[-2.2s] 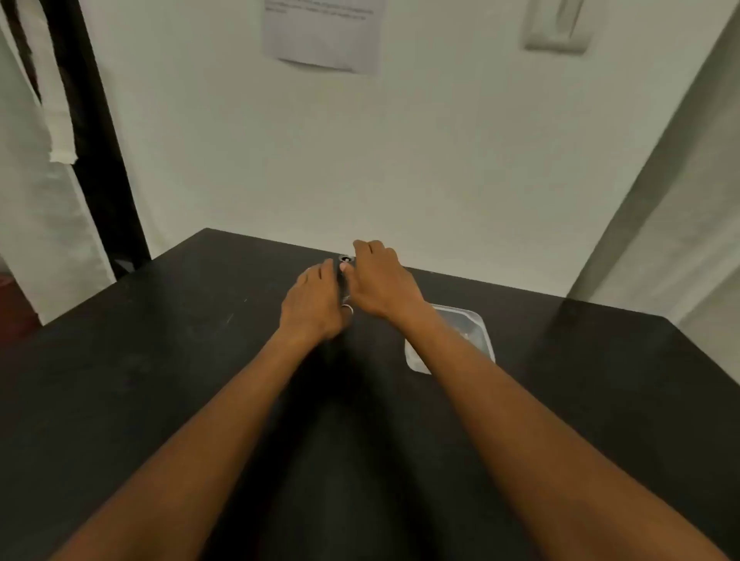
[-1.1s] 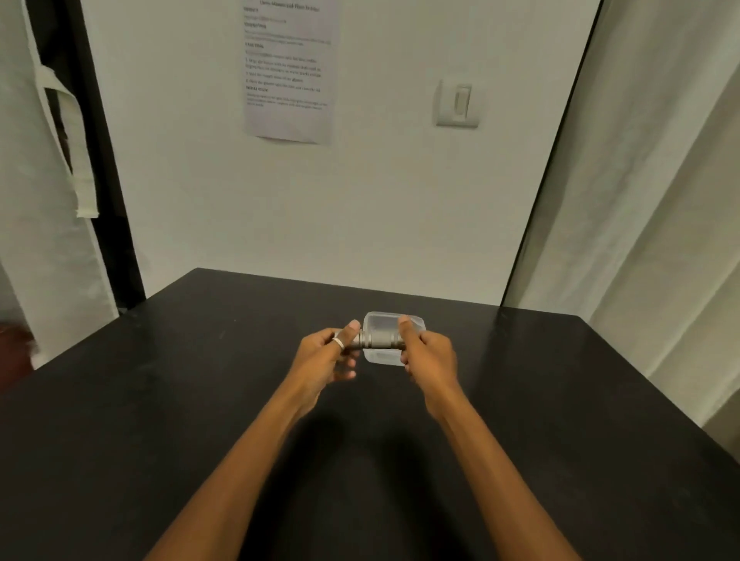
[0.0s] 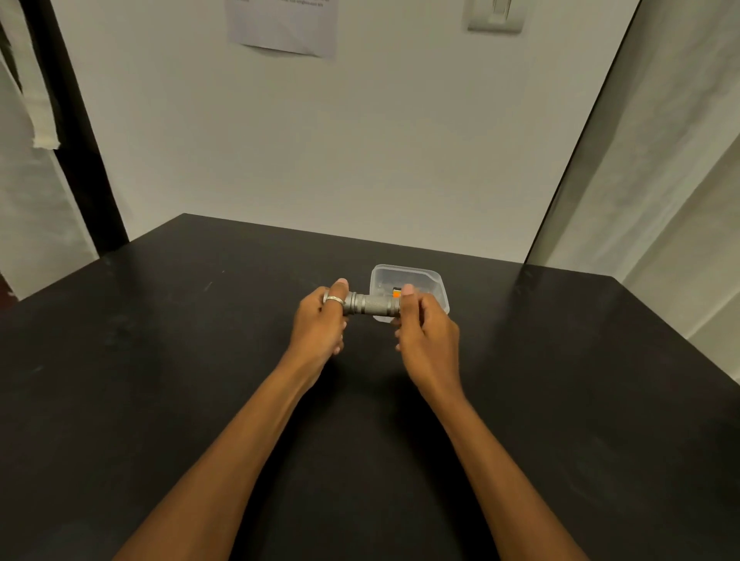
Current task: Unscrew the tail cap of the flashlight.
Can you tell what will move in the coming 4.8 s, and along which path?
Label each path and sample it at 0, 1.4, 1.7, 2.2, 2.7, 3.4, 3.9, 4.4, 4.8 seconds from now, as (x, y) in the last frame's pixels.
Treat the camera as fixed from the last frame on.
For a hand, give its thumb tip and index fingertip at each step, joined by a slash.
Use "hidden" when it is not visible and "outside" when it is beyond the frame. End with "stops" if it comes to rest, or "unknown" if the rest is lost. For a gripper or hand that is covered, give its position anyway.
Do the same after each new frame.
silver flashlight tail cap: (399, 307) (400, 313) (401, 319) stops
right hand: (408, 289)/(396, 307) (402, 310)/(398, 297) (406, 307)/(397, 311) (402, 310)/(397, 305) (408, 306)/(399, 309) (408, 310)/(400, 318) (406, 313)/(400, 311) (404, 315)/(400, 309) (405, 303)/(398, 314)

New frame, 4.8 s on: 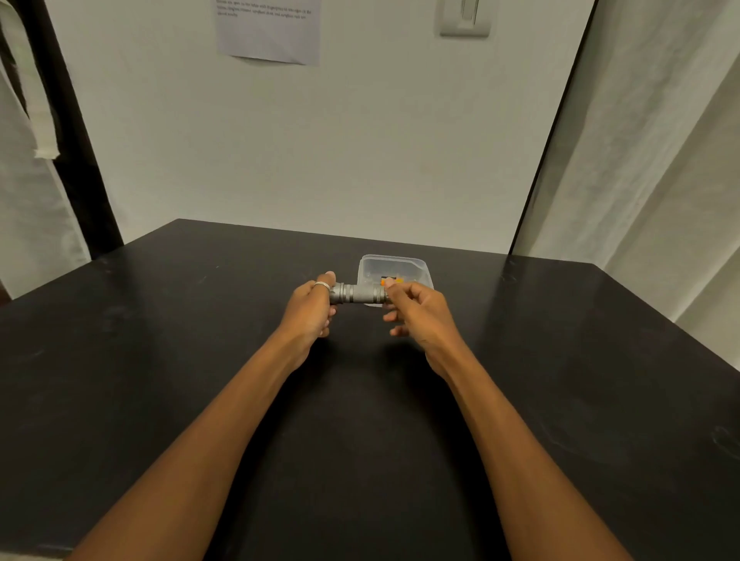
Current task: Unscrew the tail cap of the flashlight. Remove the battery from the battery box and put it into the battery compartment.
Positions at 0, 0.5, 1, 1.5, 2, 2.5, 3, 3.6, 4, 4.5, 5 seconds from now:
silver flashlight body: (346, 294) (341, 288) (341, 287) (345, 288) (354, 276) (348, 276) (353, 281) (323, 286) stops
silver flashlight tail cap: (387, 295) (420, 303) (426, 317) hidden hidden hidden hidden (424, 326) stops
black battery holder: hidden hidden hidden hidden hidden hidden (388, 285) (417, 272) (412, 275) (399, 301) (375, 289)
silver and orange battery: hidden hidden hidden hidden hidden hidden hidden (416, 274) (411, 278) (397, 302) (377, 290)
left hand: (328, 274)/(338, 294) (320, 273)/(334, 288) (318, 273)/(334, 288) (325, 270)/(336, 289) (352, 268)/(351, 258) (348, 293)/(349, 256) (339, 290)/(343, 266) (343, 291)/(316, 286) (364, 283)/(322, 244) (390, 292)/(406, 302) (374, 290)/(382, 291)
right hand: (388, 281)/(383, 293) (411, 313)/(413, 295) (422, 323)/(427, 313) (388, 279)/(382, 284) (375, 307)/(369, 295) (379, 297)/(377, 288) (394, 291)/(393, 283) (431, 274)/(431, 271) (426, 274)/(427, 270) (401, 275)/(404, 284) (374, 307)/(383, 283)

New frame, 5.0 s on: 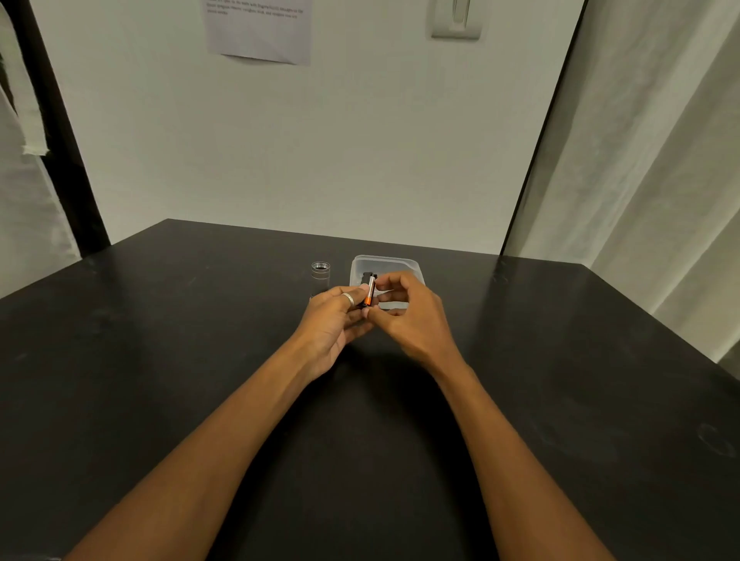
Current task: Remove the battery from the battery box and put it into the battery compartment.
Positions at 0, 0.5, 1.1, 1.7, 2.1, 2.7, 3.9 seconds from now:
silver and orange battery: (370, 290) (371, 293) (375, 295) (374, 299) (374, 300) hidden (429, 328)
right hand: (367, 308)/(376, 284) (369, 306)/(377, 280) (366, 310)/(381, 290) (366, 313)/(377, 293) (370, 312)/(375, 293) (383, 283)/(374, 281) (446, 292)/(441, 316)

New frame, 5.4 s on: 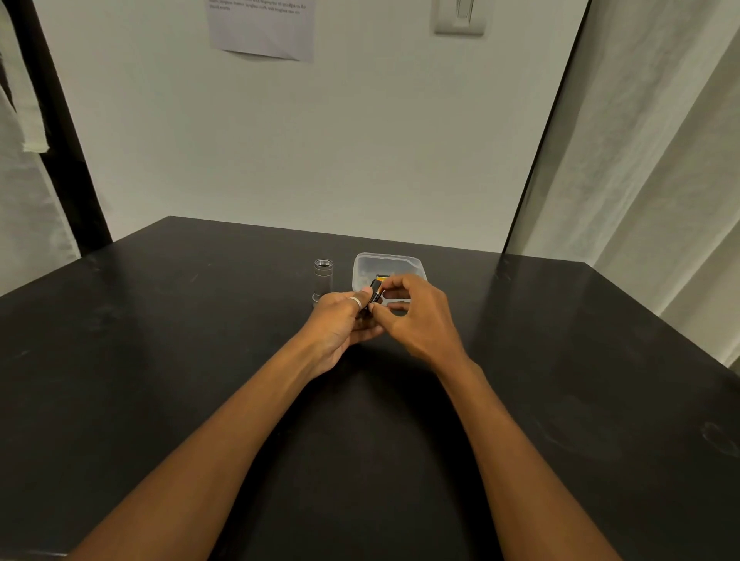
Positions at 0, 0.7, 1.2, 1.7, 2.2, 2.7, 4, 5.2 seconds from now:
black and copper battery: (377, 294) (380, 295) (377, 295) (377, 293) (397, 283) (440, 324) hidden hidden
black and copper battery: hidden hidden hidden hidden hidden hidden (376, 289) (383, 303)
right hand: (373, 304)/(383, 285) (374, 313)/(384, 292) (371, 308)/(380, 288) (363, 310)/(383, 289) (400, 278)/(411, 269) (447, 309)/(442, 310) (369, 308)/(383, 277) (388, 302)/(397, 282)

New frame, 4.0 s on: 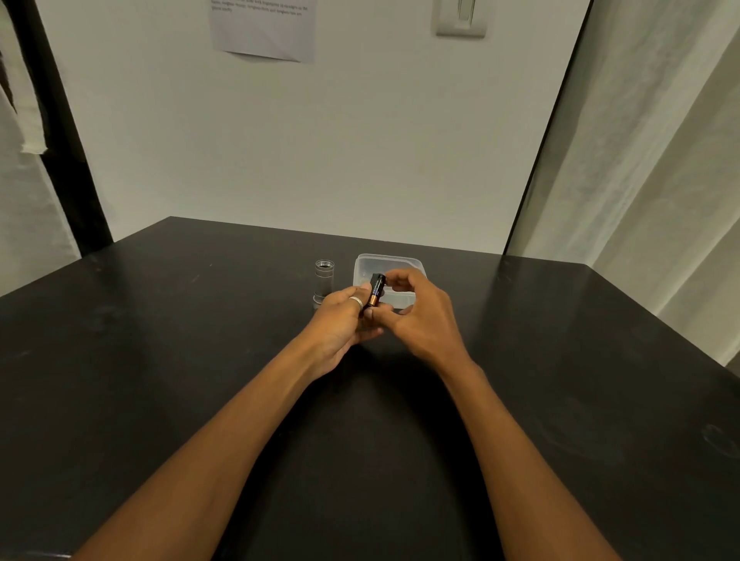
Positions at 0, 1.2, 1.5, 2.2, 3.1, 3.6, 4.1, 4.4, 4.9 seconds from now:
black battery holder: (375, 293) (384, 305) (372, 304) (370, 303) (375, 299) (375, 299) (370, 294) stops
black and copper battery: (377, 290) (384, 305) (376, 297) hidden (444, 327) stops
silver and orange battery: hidden (385, 282) (385, 282) (385, 282) (385, 282) (385, 282) (385, 282) (387, 273) (389, 256)
left hand: (367, 286)/(386, 292) (375, 296)/(394, 310) (367, 292)/(385, 304) (369, 289)/(390, 303) (366, 293)/(381, 301) (364, 293)/(381, 301) (358, 288)/(380, 292) stops
right hand: (370, 309)/(384, 278) (389, 304)/(398, 284) (370, 314)/(379, 292) (380, 293)/(374, 283) (444, 310)/(446, 329) (456, 285)/(454, 314) (401, 274)/(393, 277) (393, 285)/(389, 286) (389, 253)/(388, 245)

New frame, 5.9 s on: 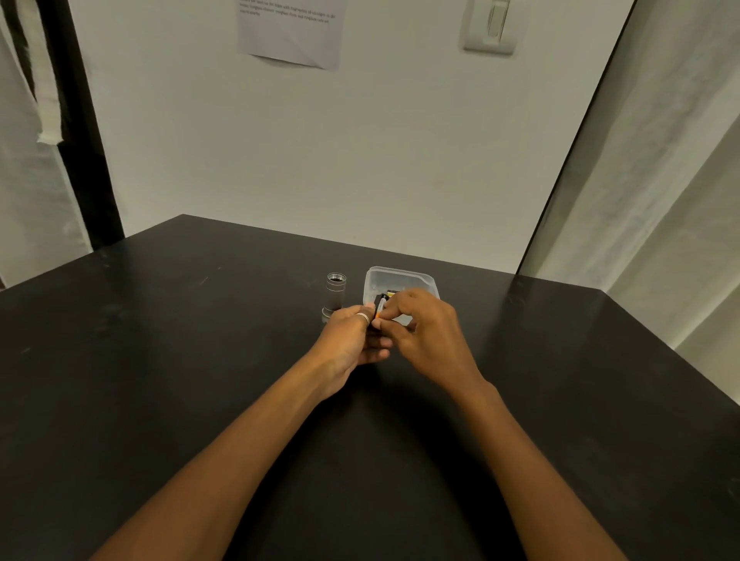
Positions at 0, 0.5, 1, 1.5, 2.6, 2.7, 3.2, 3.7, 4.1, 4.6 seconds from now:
yellow battery: (399, 296) (399, 296) (399, 296) (399, 296) (399, 296) (399, 296) (392, 293) (396, 297) (401, 301) (389, 307)
right hand: (380, 321)/(382, 320) (380, 318)/(405, 283) (384, 318)/(395, 290) (380, 324)/(392, 290) (422, 279)/(417, 269) (415, 278)/(404, 271) (401, 293)/(398, 292) (395, 271)/(387, 265) (402, 283)/(403, 279) (391, 305)/(395, 297)

